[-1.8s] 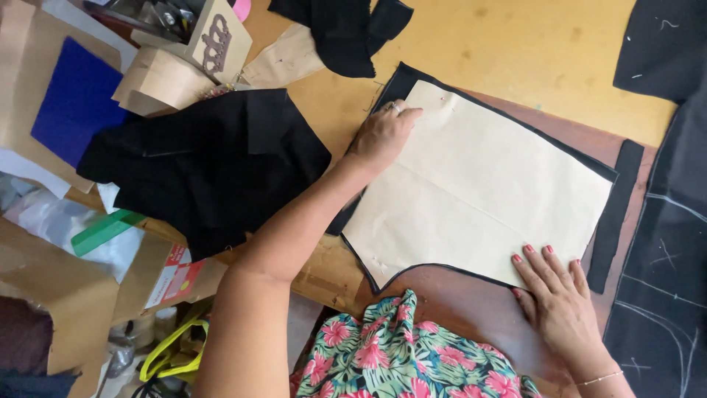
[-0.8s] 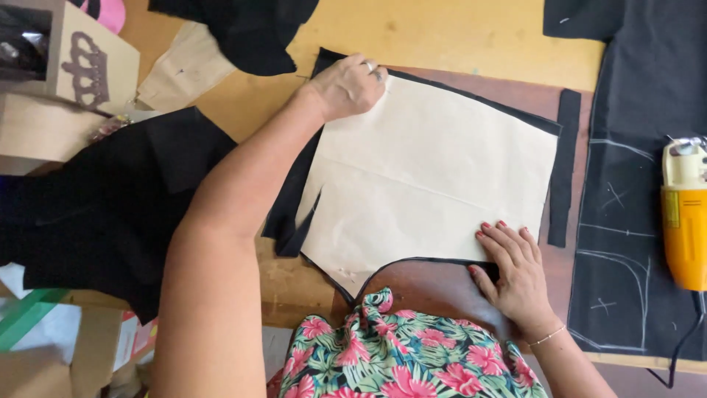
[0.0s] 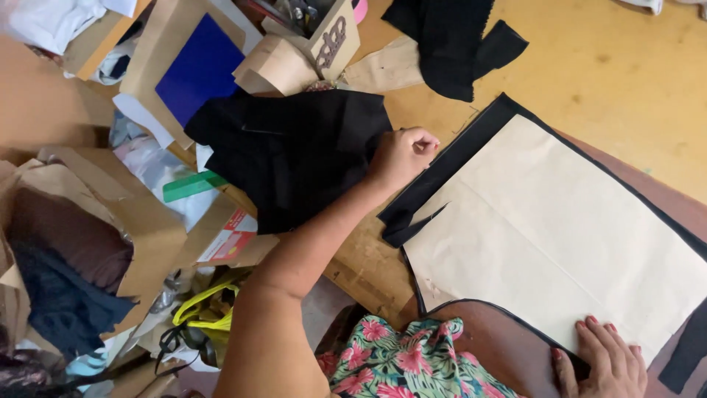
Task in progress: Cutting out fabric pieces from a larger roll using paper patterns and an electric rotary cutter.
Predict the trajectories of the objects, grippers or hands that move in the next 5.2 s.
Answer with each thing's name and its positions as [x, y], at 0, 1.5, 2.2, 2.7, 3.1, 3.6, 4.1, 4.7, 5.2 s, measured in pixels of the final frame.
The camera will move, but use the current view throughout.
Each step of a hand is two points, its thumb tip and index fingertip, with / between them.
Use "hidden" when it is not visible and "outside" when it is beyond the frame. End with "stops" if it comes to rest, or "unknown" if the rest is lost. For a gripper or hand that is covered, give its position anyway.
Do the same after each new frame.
large black fabric scrap: [293, 149] [293, 149] [293, 149] [293, 149] [293, 149] [293, 149] [293, 149] [293, 149] [271, 152]
sewing pins: [433, 147] [564, 328] [587, 348] [570, 332] [598, 347] [602, 365] [509, 319] [350, 181] hidden
left hand: [433, 144]/[435, 149] [545, 295]/[544, 285] [543, 278]/[544, 278] [536, 281]/[536, 283] [553, 294]/[551, 292] [561, 309]/[558, 301] [517, 297]/[515, 285] [306, 100]/[299, 77] [295, 142]/[305, 135]
right hand: [559, 351]/[583, 325] [550, 283]/[546, 277] [558, 315]/[570, 314] [539, 320]/[554, 316] [590, 319]/[602, 325] [580, 322]/[587, 324] [524, 297]/[526, 292] [405, 182]/[401, 190] [346, 71]/[355, 72]

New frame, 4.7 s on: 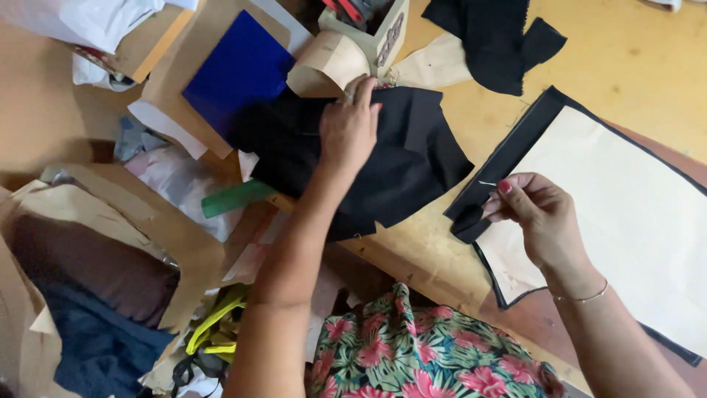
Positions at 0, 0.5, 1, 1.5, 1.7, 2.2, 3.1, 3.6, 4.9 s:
large paper pattern with black fabric panel: [613, 216] [613, 216] [613, 216] [613, 216] [613, 216] [613, 216] [613, 216] [613, 216] [609, 237]
large black fabric scrap: [370, 164] [346, 158] [338, 166] [331, 163] [340, 151] [375, 171] stops
left hand: [379, 105]/[375, 81] [384, 148]/[391, 141] [391, 192]/[396, 192] [382, 188]/[390, 188] [389, 177]/[392, 174] [543, 232]/[541, 239] [501, 202]/[506, 205] [379, 118]/[375, 107] [515, 174]/[491, 160]
right hand: [507, 182]/[500, 190] [428, 73]/[435, 74] [386, 98]/[392, 106] [383, 110]/[379, 120] [410, 138]/[419, 107] [661, 318]/[665, 315] [558, 288]/[566, 276] [555, 289]/[566, 279] [706, 319]/outside

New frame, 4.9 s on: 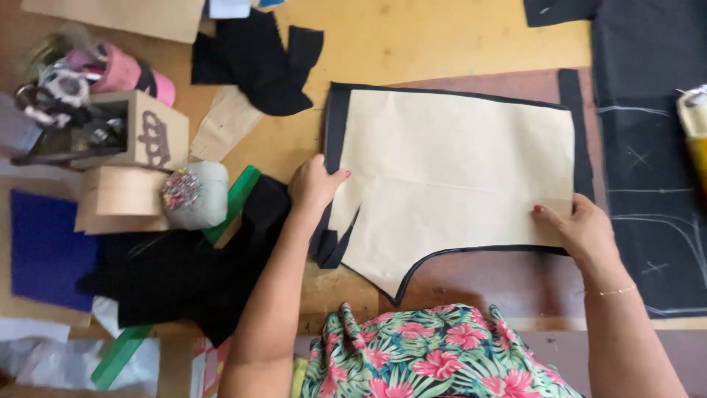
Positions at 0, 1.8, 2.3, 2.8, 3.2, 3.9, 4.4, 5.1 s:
large paper pattern with black fabric panel: [451, 177] [519, 54] stops
small folded black fabric piece: [252, 64] [244, 65] [288, 112] [382, 213] [391, 213] [438, 220] [430, 231] [433, 228]
left hand: [347, 172]/[325, 169] [285, 105]/[286, 106] [332, 144]/[341, 143] [423, 282]/[431, 270] [368, 178]/[339, 149] [415, 182]/[417, 168] [420, 282]/[423, 278] [385, 204]/[377, 180]

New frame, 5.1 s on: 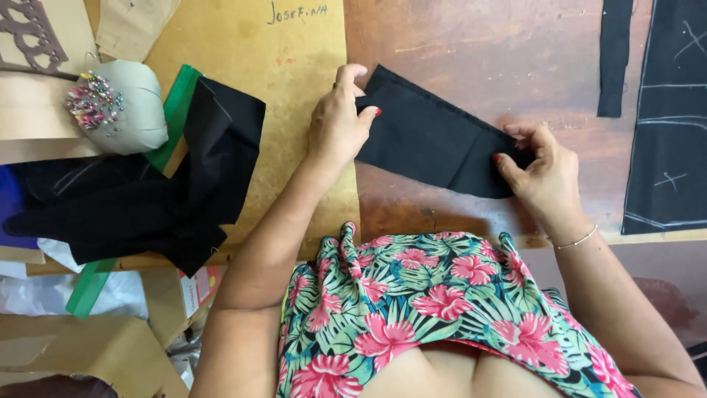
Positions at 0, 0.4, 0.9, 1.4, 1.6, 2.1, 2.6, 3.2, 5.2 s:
small folded black fabric piece: [436, 138] [436, 134] [449, 133] [450, 152] [438, 143] [400, 158] [447, 143] stops
narrow tapered paper pattern: hidden hidden hidden hidden hidden hidden hidden outside [458, 139]
wide rounded paper pattern: [135, 27] [135, 27] [135, 27] [135, 27] [135, 27] [135, 27] outside outside hidden
left hand: [374, 110]/[363, 75] [371, 102]/[358, 71] [379, 101]/[364, 66] [378, 120]/[370, 108] [367, 128]/[354, 111] [232, 177]/[229, 174] outside outside [397, 119]/[354, 60]
right hand: [501, 157]/[510, 132] [504, 158]/[513, 133] [509, 155]/[526, 133] [523, 163]/[538, 148] [533, 132]/[546, 110] [432, 130]/[426, 97] [390, 188]/[385, 163] [377, 154]/[369, 135] unknown

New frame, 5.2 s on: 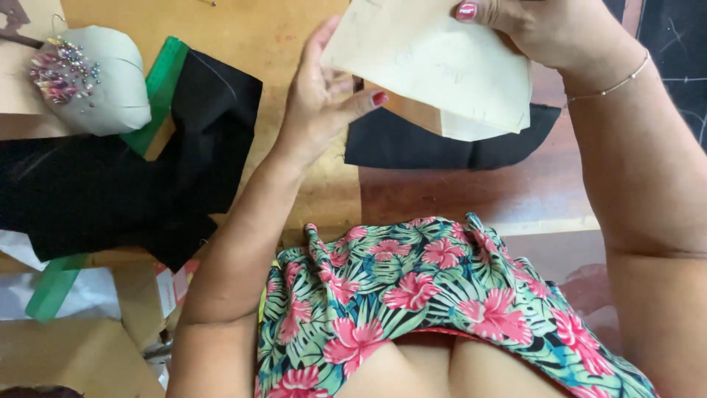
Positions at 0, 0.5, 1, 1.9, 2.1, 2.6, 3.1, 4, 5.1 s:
narrow tapered paper pattern: [436, 119] [425, 130] [368, 184] [414, 130] [416, 122] [421, 117] [415, 146] [404, 171] [420, 144]
left hand: [376, 96]/[332, 39] [386, 109]/[383, 81] [312, 156]/[326, 155] [361, 108]/[351, 88] [352, 100]/[345, 84] [354, 90]/[342, 82] [341, 130]/[344, 117] [327, 139]/[326, 134] [363, 135]/[365, 128]

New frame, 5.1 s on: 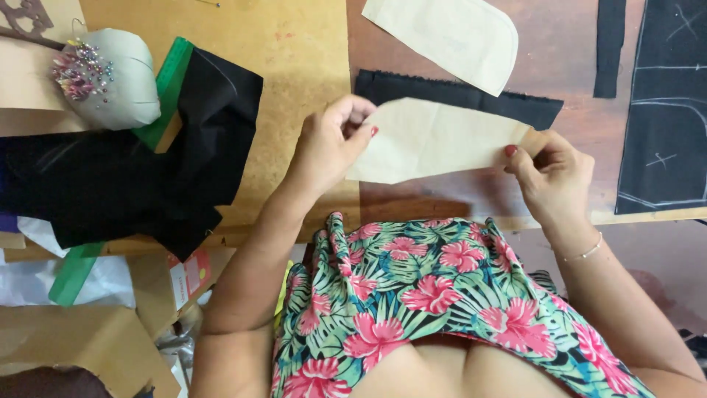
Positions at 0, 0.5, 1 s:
narrow tapered paper pattern: [433, 139] [439, 131] [439, 126]
left hand: [374, 131]/[376, 124] [382, 112]/[370, 95] [381, 113]/[370, 98]
right hand: [514, 148]/[520, 159] [503, 140]/[524, 154] [507, 126]/[523, 140]

